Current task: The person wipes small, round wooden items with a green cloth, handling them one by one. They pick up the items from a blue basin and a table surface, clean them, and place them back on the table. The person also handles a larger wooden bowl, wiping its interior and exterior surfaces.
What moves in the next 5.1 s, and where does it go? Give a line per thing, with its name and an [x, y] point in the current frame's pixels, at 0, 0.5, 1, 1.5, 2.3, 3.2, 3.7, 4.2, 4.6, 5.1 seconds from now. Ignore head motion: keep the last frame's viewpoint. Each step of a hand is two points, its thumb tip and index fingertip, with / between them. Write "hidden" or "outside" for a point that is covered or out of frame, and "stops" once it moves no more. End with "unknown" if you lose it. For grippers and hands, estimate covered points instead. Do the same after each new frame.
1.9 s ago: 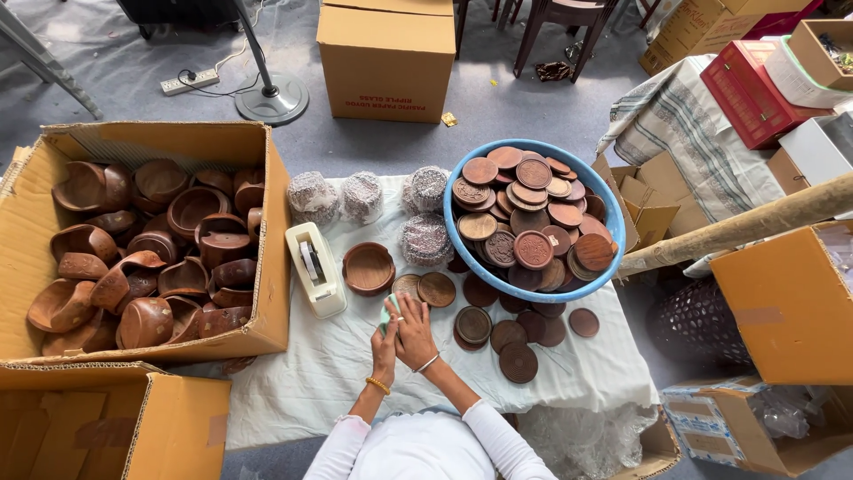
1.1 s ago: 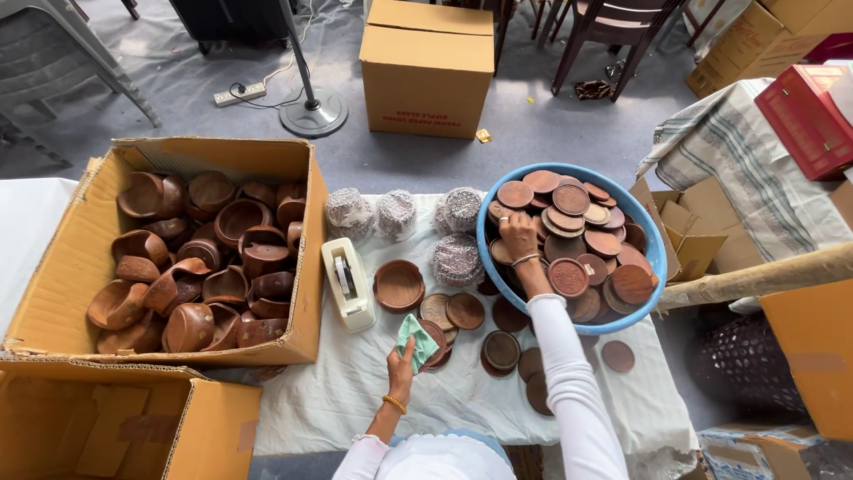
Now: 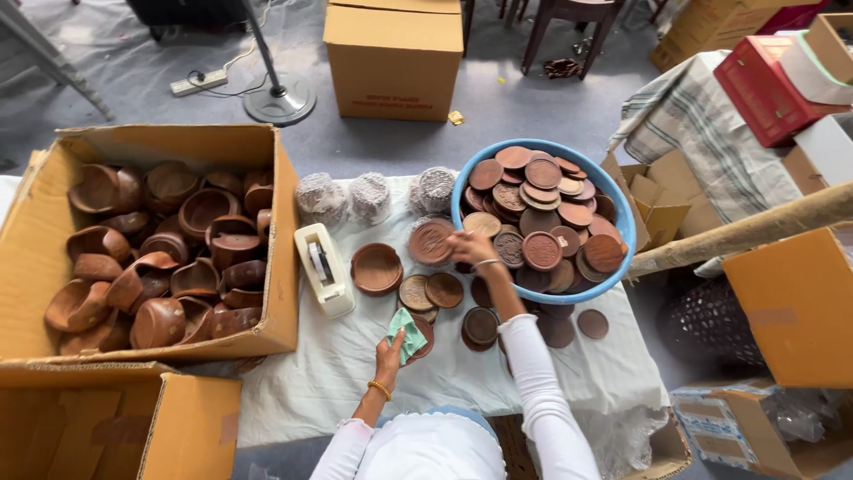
green cloth: [405, 333] [401, 335] [402, 333] [399, 339] [400, 340] [414, 355] [408, 358] [403, 339] [403, 326] [412, 312]
brown wooden coaster with carved flower: [432, 241] [382, 268] [382, 266] [376, 265] [380, 269] [431, 321] [374, 327] [408, 320] stops
reddish carved wooden coaster: [416, 337] [412, 339] [413, 334] [411, 337] [409, 342] [415, 364] stops
left hand: [402, 327]/[409, 335] [397, 329]/[403, 335] [400, 327]/[407, 333] [398, 331]/[404, 337] [396, 335]/[403, 342] [413, 346]/[404, 325] [357, 330]/[362, 327] [387, 328]/[394, 320] [385, 325]/[394, 318] [403, 328]/[402, 316]
right hand: [451, 238]/[448, 236] [392, 261]/[404, 255] [388, 270]/[403, 265] [360, 277]/[397, 254] [378, 267]/[402, 251] [447, 320]/[447, 316] [412, 376]/[401, 346] [407, 347]/[395, 331] [409, 337]/[403, 309] [415, 322]/[418, 295]

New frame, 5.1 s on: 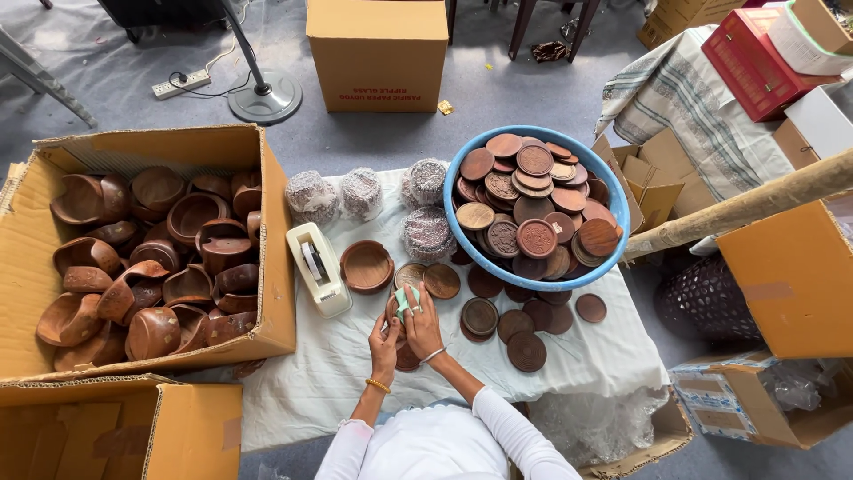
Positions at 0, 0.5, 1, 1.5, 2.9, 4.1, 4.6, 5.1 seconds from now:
green cloth: [403, 301] [387, 321] [415, 318] [417, 297] [388, 323] [413, 301] [380, 311] [409, 298]
brown wooden coaster with carved flower: [396, 309] [402, 320] [408, 331] [403, 308] hidden [399, 306] stops
left hand: [394, 318]/[393, 306] [398, 321]/[404, 331] [420, 343]/[416, 319] [411, 323]/[407, 300] [408, 325]/[402, 315] [404, 309]/[398, 292] [400, 323]/[396, 316] [410, 320]/[403, 300]
right hand: [406, 310]/[407, 283] [389, 325]/[383, 307] [419, 301]/[413, 297] [424, 280]/[417, 286] [388, 313]/[381, 313] [414, 286]/[412, 286] [384, 310]/[382, 303] [415, 284]/[413, 280]

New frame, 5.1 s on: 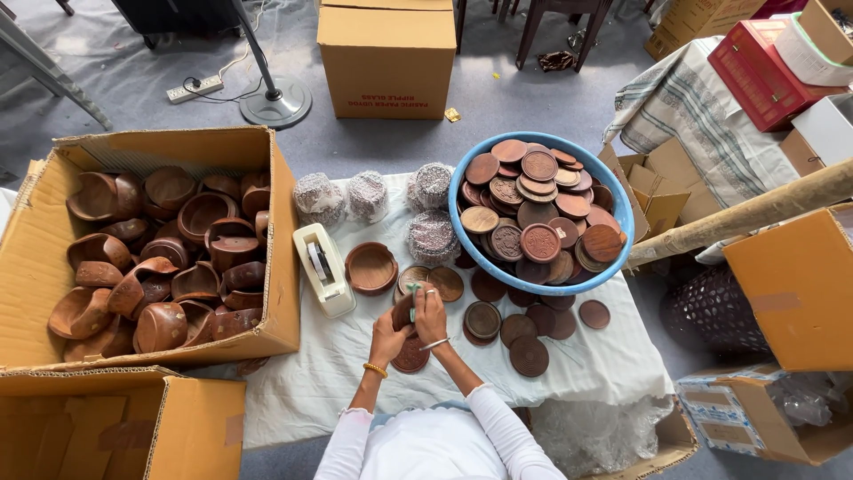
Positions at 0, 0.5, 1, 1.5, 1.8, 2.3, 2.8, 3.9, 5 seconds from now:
brown wooden coaster with carved flower: [403, 312] [403, 316] [388, 305] [387, 308] [388, 308] [392, 297] [387, 301] [396, 296] [400, 321]
left hand: [413, 325]/[407, 305] [414, 326]/[409, 314] [384, 301]/[382, 298] [380, 299]/[377, 295] [392, 303]/[392, 298] [378, 294]/[380, 287] [378, 292]/[382, 285] [382, 294]/[385, 289] [401, 318]/[409, 326]
right hand: [419, 289]/[417, 284] [410, 285]/[409, 287] [406, 297]/[405, 290] [404, 293]/[407, 279] [397, 298]/[386, 293] [408, 294]/[414, 274] [405, 293]/[404, 276] [412, 292]/[418, 272] [411, 302]/[406, 301]

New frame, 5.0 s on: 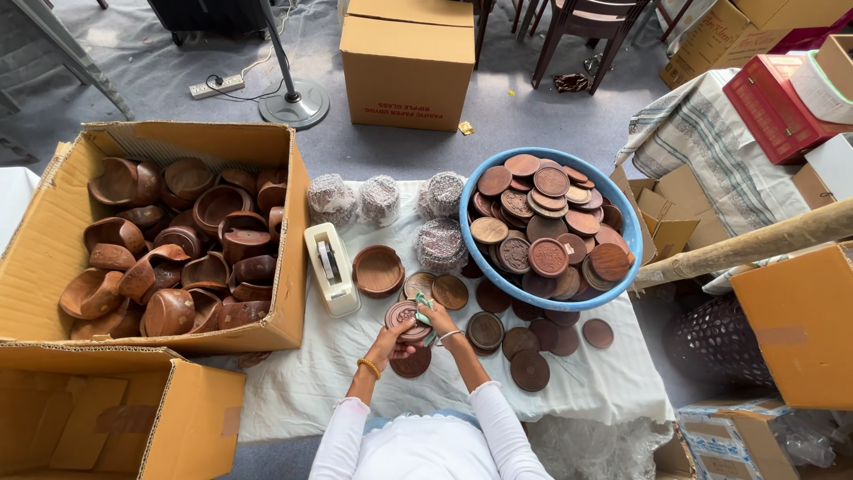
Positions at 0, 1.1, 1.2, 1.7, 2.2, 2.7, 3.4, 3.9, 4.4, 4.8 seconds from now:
green cloth: [422, 309] [396, 331] [396, 326] [433, 301] [417, 313] [415, 304] [417, 300] [381, 314] [397, 291] [388, 288]
brown wooden coaster with carved flower: [407, 321] [388, 308] [387, 305] [410, 316] [402, 326] [404, 319] [402, 313] [395, 309] [388, 305] [382, 304]
left hand: [408, 318]/[415, 327] [373, 302]/[375, 306] [374, 301]/[371, 303] [407, 316]/[404, 316] [414, 332]/[409, 322] [407, 326]/[399, 307] [406, 321]/[401, 305] [402, 326]/[399, 319] [405, 313]/[396, 297] [393, 310]/[384, 301]
right hand: [418, 304]/[414, 303] [397, 321]/[393, 317] [387, 325]/[387, 327] [430, 297]/[426, 297] [408, 318]/[422, 298] [422, 300]/[419, 289] [420, 299]/[421, 284] [387, 312]/[385, 300] [400, 286]/[406, 285] [395, 281]/[396, 279]

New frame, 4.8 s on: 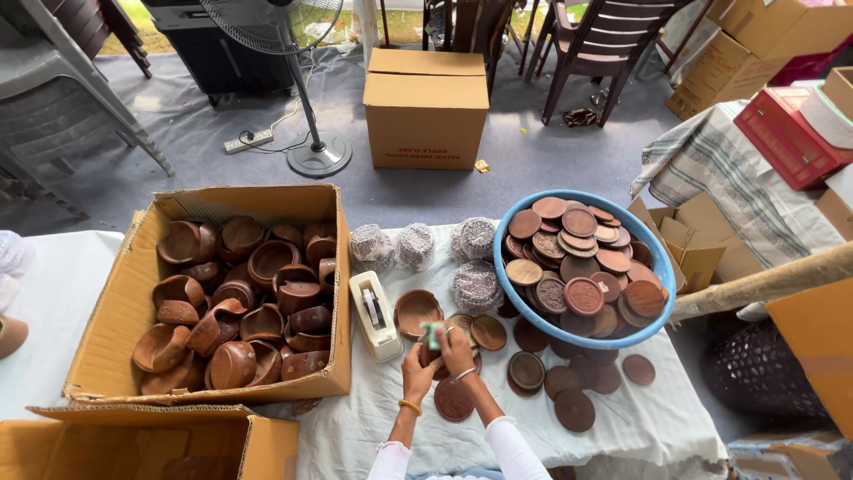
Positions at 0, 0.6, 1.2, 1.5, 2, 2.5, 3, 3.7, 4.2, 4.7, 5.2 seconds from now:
green cloth: [432, 335] [418, 363] [456, 340] [434, 359] [430, 349] [458, 319] [421, 336] [432, 338] [429, 342] [435, 325] [436, 328]
brown wooden coaster with carved flower: [426, 351] [436, 353] [444, 355] [444, 350] [443, 342] [443, 333] [423, 348] [420, 343] [419, 341] [428, 344] [432, 344]
left hand: [439, 356]/[429, 347] [441, 369]/[438, 361] [452, 361]/[450, 348] [447, 358]/[442, 352] [439, 359]/[437, 351] [451, 344]/[442, 329] [392, 337]/[434, 318] [397, 332]/[419, 313] [394, 335]/[411, 313] [409, 334]/[427, 316] [410, 336]/[432, 322]
right hand: [439, 328]/[439, 325] [423, 357]/[416, 348] [463, 340]/[464, 327] [440, 359]/[428, 348] [435, 349]/[430, 337] [458, 320]/[457, 307] [429, 348]/[415, 339] [441, 348]/[429, 335] [433, 357]/[425, 339] [440, 341]/[430, 324] [441, 339]/[436, 324]

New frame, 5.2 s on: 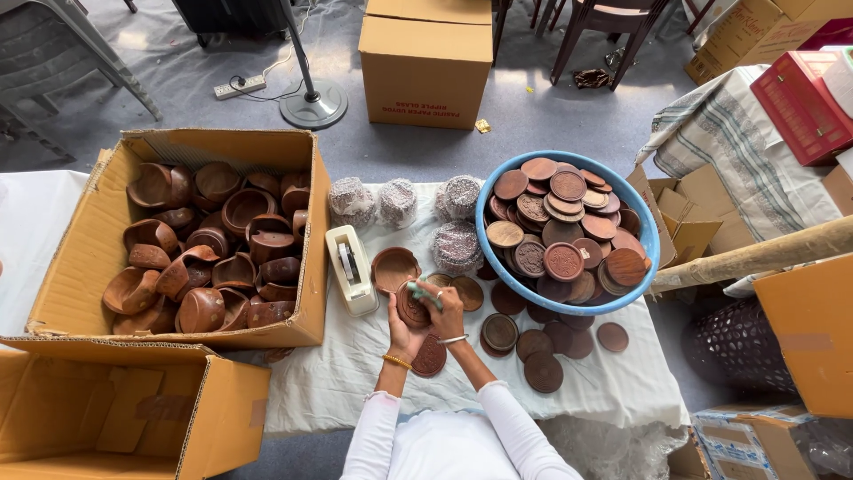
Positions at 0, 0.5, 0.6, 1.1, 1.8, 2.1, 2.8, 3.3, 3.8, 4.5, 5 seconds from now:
green cloth: [417, 289] [402, 308] [404, 303] [403, 310] [411, 291] [402, 307] [415, 299] [426, 288] [405, 295] [403, 292] [400, 300]
right hand: [421, 301]/[417, 286] [414, 315]/[405, 303] [418, 311]/[408, 298] [418, 322]/[405, 305] [406, 323]/[414, 288] [404, 336]/[411, 299] [423, 315]/[419, 290] [428, 306]/[421, 283] [403, 317]/[405, 285] [397, 329]/[403, 291] [393, 341]/[399, 301]

